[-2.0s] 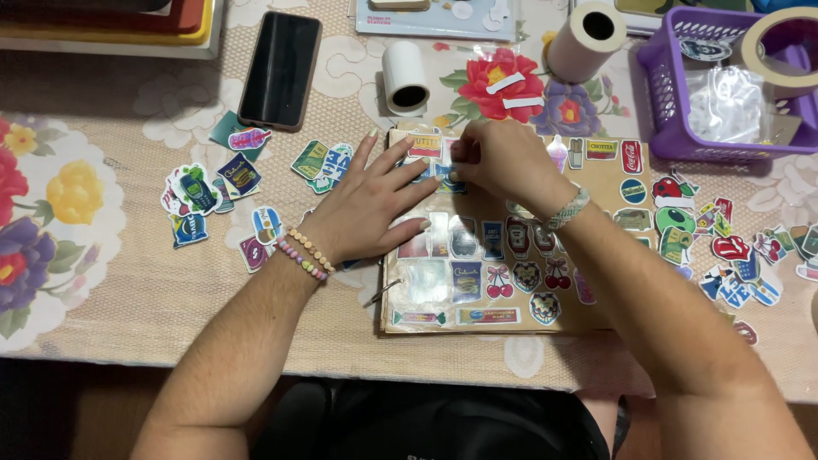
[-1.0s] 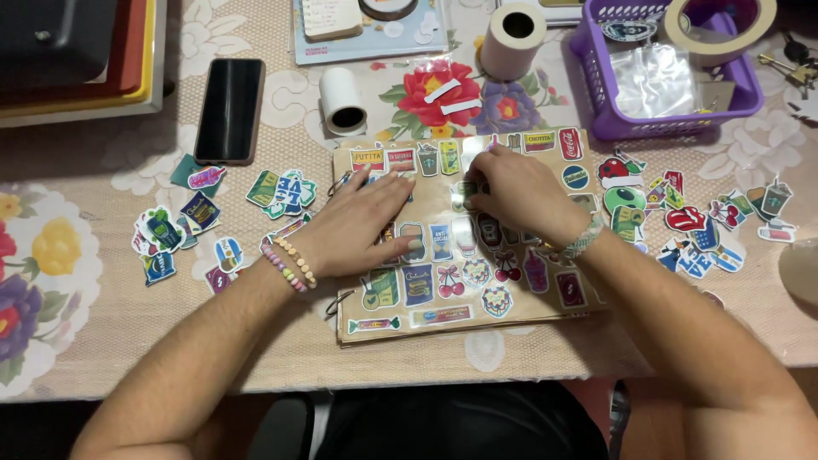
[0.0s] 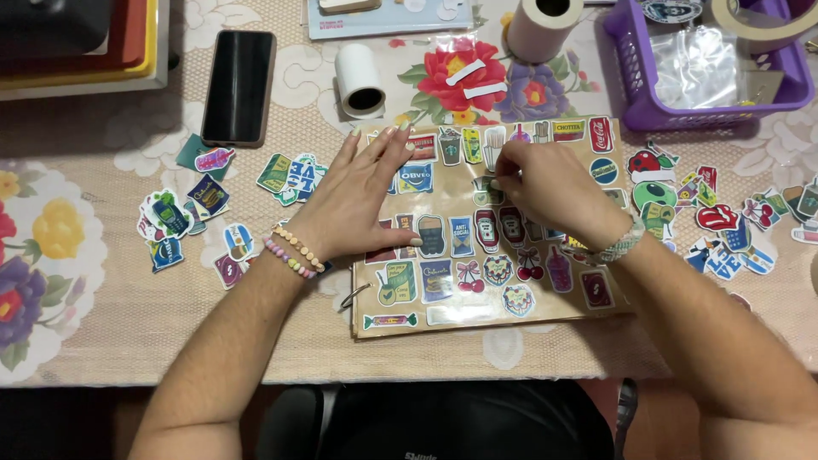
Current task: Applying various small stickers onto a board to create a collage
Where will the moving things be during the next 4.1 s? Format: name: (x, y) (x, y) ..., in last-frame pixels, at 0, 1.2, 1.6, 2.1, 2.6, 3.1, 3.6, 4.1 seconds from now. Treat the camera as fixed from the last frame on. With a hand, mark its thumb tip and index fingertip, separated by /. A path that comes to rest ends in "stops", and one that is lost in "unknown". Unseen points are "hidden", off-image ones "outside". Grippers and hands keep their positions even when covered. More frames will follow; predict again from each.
small green packet sticker: (486, 190) (446, 180) hidden hidden hidden (453, 175) stops
oval lattice pie sticker: (523, 182) (523, 182) (523, 182) (521, 183) (521, 183) (520, 179) (488, 178) (487, 178)
left hand: (421, 246)/(406, 127) (418, 243)/(404, 135) (448, 248)/(454, 184) (499, 229)/(508, 130) (511, 241)/(527, 134) (485, 219)/(466, 59) (464, 235)/(465, 175) (474, 241)/(468, 183)
right hand: (502, 182)/(501, 174) (458, 175)/(459, 161) (541, 149)/(554, 137) (539, 185)/(544, 173) (537, 182)/(537, 161) (533, 174)/(540, 172) (502, 178)/(504, 157) (506, 170)/(517, 147)

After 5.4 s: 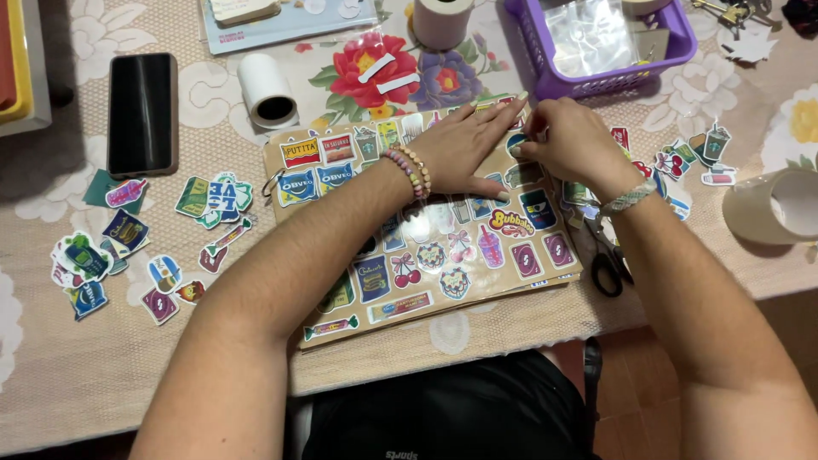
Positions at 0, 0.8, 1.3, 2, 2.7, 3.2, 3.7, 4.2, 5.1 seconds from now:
round dark blue sticker: (518, 146) (522, 143) (456, 161) (450, 162) stops
left hand: (514, 200)/(523, 99) (520, 197)/(527, 76) (375, 233)/(390, 175) (360, 244)/(374, 185) (306, 221)/(294, 134) (319, 243)/(324, 147) (313, 242)/(324, 156) (310, 242)/(323, 161) (514, 219)/(526, 113)
right hand: (519, 152)/(532, 139) (534, 136)/(540, 137) (466, 160)/(465, 146) (461, 160)/(462, 149) (454, 167)/(453, 166) (324, 244)/(333, 227) (526, 155)/(520, 148) (531, 181)/(534, 156) (537, 170)/(539, 168)

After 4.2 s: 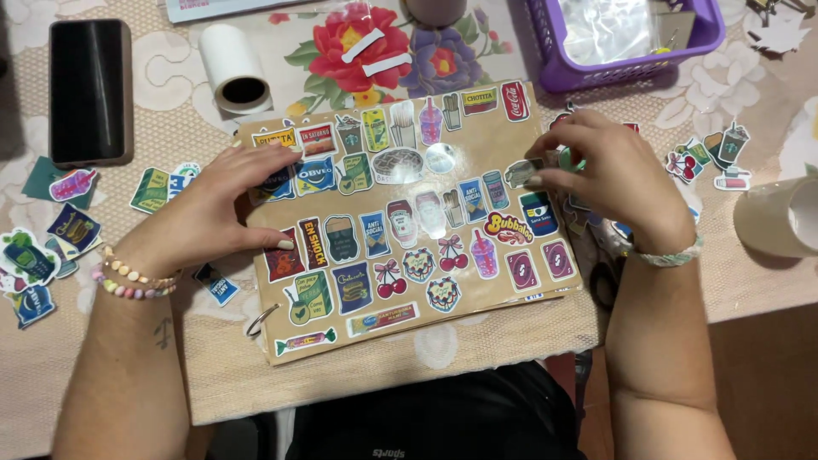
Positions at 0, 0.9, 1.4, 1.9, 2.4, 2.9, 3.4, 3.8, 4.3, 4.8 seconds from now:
gray-green rectangular sticker: (523, 172) (527, 180) (504, 143) (493, 132) (489, 131) (483, 131) (490, 129) stops
small churros sticker: (452, 208) (452, 208) (452, 208) (452, 208) (452, 208) (452, 208) (452, 208) (458, 209) (454, 205) (473, 191)
left hand: (285, 247)/(299, 156) (511, 224)/(530, 106) (325, 195)/(236, 52) (280, 244)/(228, 117) (293, 249)/(248, 123) (290, 242)/(225, 122) (286, 211)/(217, 119) (296, 216)/(231, 123) (304, 222)/(253, 132) (324, 241)/(297, 147)
right hand: (532, 184)/(536, 156) (539, 172)/(540, 169) (512, 134)/(511, 134) (495, 123)/(496, 124) (496, 120)/(497, 115) (501, 131)/(493, 136) (459, 182)/(470, 167) (470, 220)/(458, 190) (467, 217)/(461, 192) (477, 189)/(477, 186)

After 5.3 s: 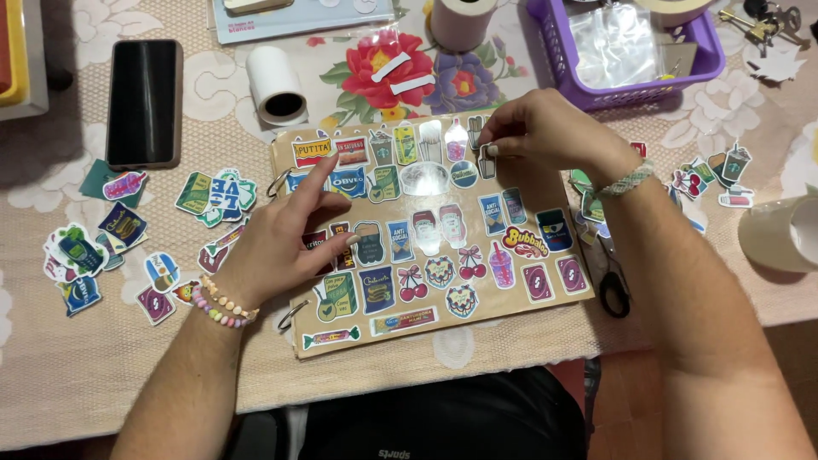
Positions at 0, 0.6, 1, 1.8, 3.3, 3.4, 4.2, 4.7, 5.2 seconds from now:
left hand: (350, 241)/(332, 155) (350, 244)/(331, 156) (352, 246)/(334, 155) (353, 250)/(337, 157) (352, 248)/(339, 160) (351, 247)/(340, 159) (312, 206)/(290, 139) (287, 183)/(296, 175) (356, 276)/(342, 165)
right hand: (489, 150)/(485, 145) (488, 154)/(481, 147) (489, 151)/(482, 148) (487, 152)/(482, 149) (533, 217)/(530, 206) (511, 225)/(503, 207) (533, 183)/(530, 162) (570, 214)/(568, 200) (507, 170)/(501, 159)

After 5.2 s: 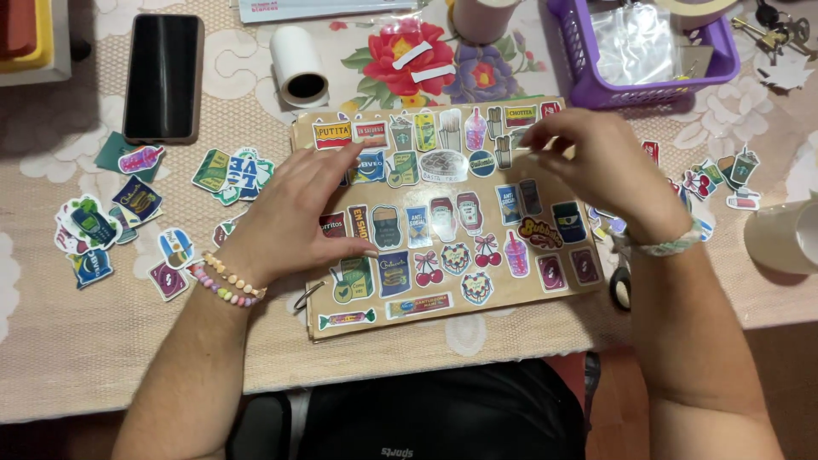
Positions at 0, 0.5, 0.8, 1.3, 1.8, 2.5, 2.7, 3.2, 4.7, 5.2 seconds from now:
small blue and purple sticker: (530, 197) (529, 197) (532, 201) (571, 153) (556, 156) stops
red Doritos-style sticker: (332, 229) (332, 229) (332, 229) (332, 229) (332, 229) (332, 229) (332, 229) (328, 238) (326, 215) (325, 212)
left hand: (379, 256)/(373, 144) (344, 176)/(316, 115) (375, 226)/(362, 136) (373, 239)/(370, 143) (374, 239)/(368, 143) (373, 242)/(368, 144) (353, 214)/(336, 115) (331, 279)/(290, 148) stops
right hand: (530, 159)/(525, 148) (540, 208)/(539, 184) (544, 187)/(547, 186) (580, 138)/(580, 137) (560, 143)/(563, 138) (571, 147)/(555, 142) (585, 185)/(554, 163) (333, 233)/(333, 214) (335, 191)/(340, 188) (329, 188)/(335, 180)

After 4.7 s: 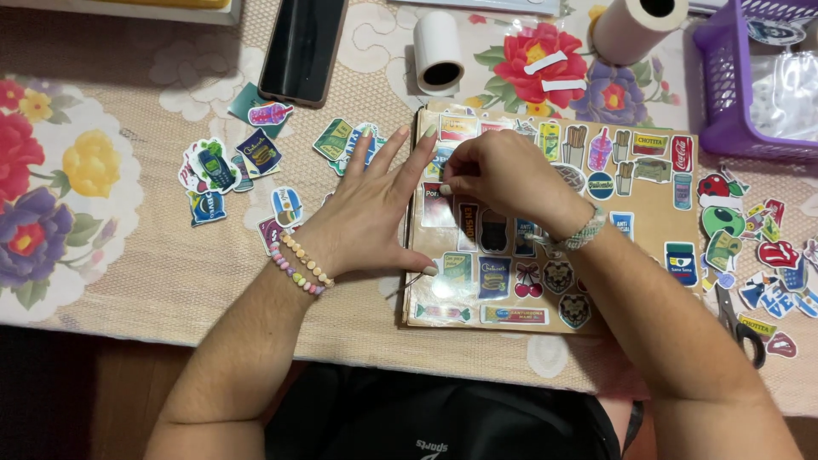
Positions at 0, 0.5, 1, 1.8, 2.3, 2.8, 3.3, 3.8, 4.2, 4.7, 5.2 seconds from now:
brown EN SHOCK sticker: (468, 226) (468, 226) (468, 226) (468, 228) (469, 215) (463, 206) (468, 211) (468, 211) (468, 211) (468, 211) hidden
dark rounded pouch sticker: (493, 230) (493, 230) (493, 230) (493, 230) (493, 230) (493, 230) (493, 230) (493, 233) (497, 214) (488, 207) (494, 212)
left hand: (431, 276)/(433, 136) (430, 275)/(433, 136) (436, 234)/(446, 216) (440, 211)/(439, 201) (437, 212)/(440, 203) (441, 213)/(444, 203) (462, 241)/(460, 218) (463, 259)/(476, 197) (461, 258)/(465, 217) (465, 258)/(476, 212) (468, 245)/(482, 213)
right hand: (449, 184)/(453, 182) (444, 180)/(449, 173) (471, 157)/(491, 156) (480, 213)/(479, 199) (478, 193)/(478, 190) (470, 187)/(472, 179) (515, 203)/(517, 191) (510, 225)/(511, 212) (516, 202)/(517, 204) (502, 192)/(501, 185) (555, 207)/(564, 204)

